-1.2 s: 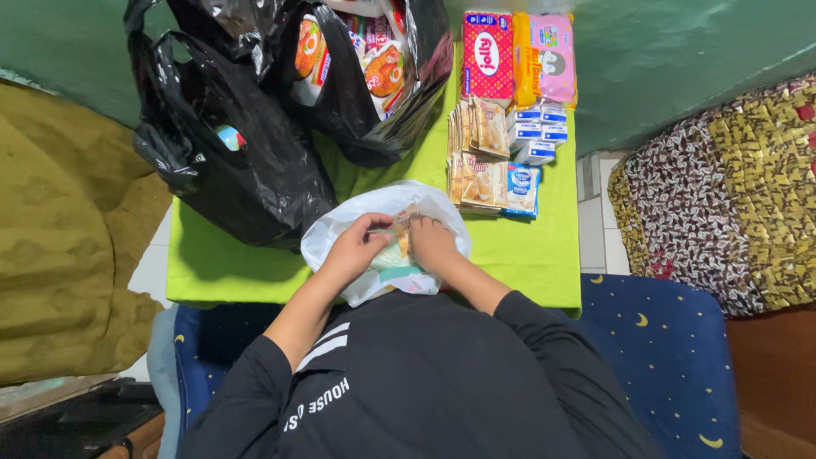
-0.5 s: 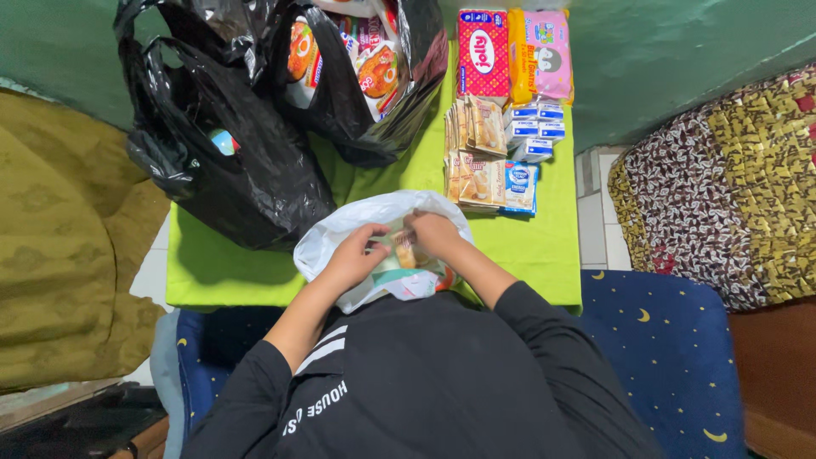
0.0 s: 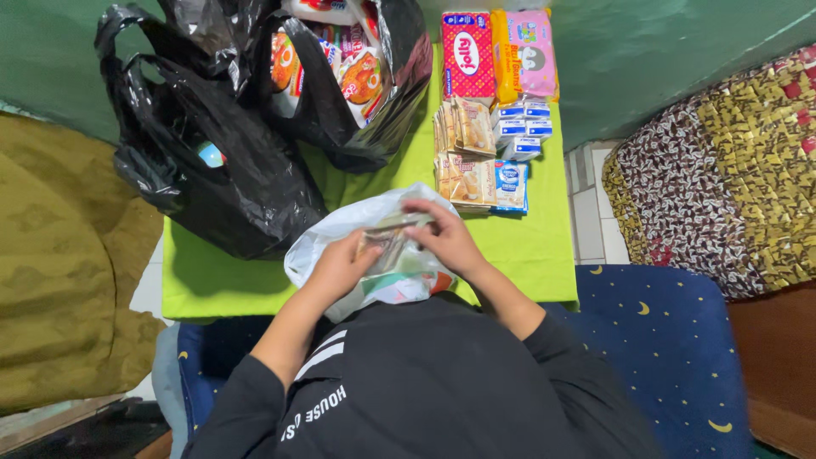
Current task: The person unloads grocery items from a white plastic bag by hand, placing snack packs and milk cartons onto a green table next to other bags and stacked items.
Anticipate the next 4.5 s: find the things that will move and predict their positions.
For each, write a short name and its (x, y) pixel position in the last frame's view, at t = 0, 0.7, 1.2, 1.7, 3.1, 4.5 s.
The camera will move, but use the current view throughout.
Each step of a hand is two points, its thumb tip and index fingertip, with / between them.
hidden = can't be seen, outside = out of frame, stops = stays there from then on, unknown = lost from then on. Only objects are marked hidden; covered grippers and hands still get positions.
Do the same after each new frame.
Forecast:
beige snack pack: (393, 238) (405, 195) (472, 124) (478, 119) stops
white plastic bag: (372, 249) (372, 249) (372, 249) (372, 249) (377, 244) (331, 265)
left hand: (379, 252)/(377, 235) (376, 213)/(385, 202) (373, 227)/(378, 211) (372, 228)/(377, 211) (366, 302)/(373, 283) (364, 307)/(330, 257)
right hand: (408, 234)/(406, 207) (438, 214)/(434, 200) (495, 148)/(490, 147) (492, 149)/(497, 148) (418, 277)/(407, 258) (373, 289)/(348, 263)

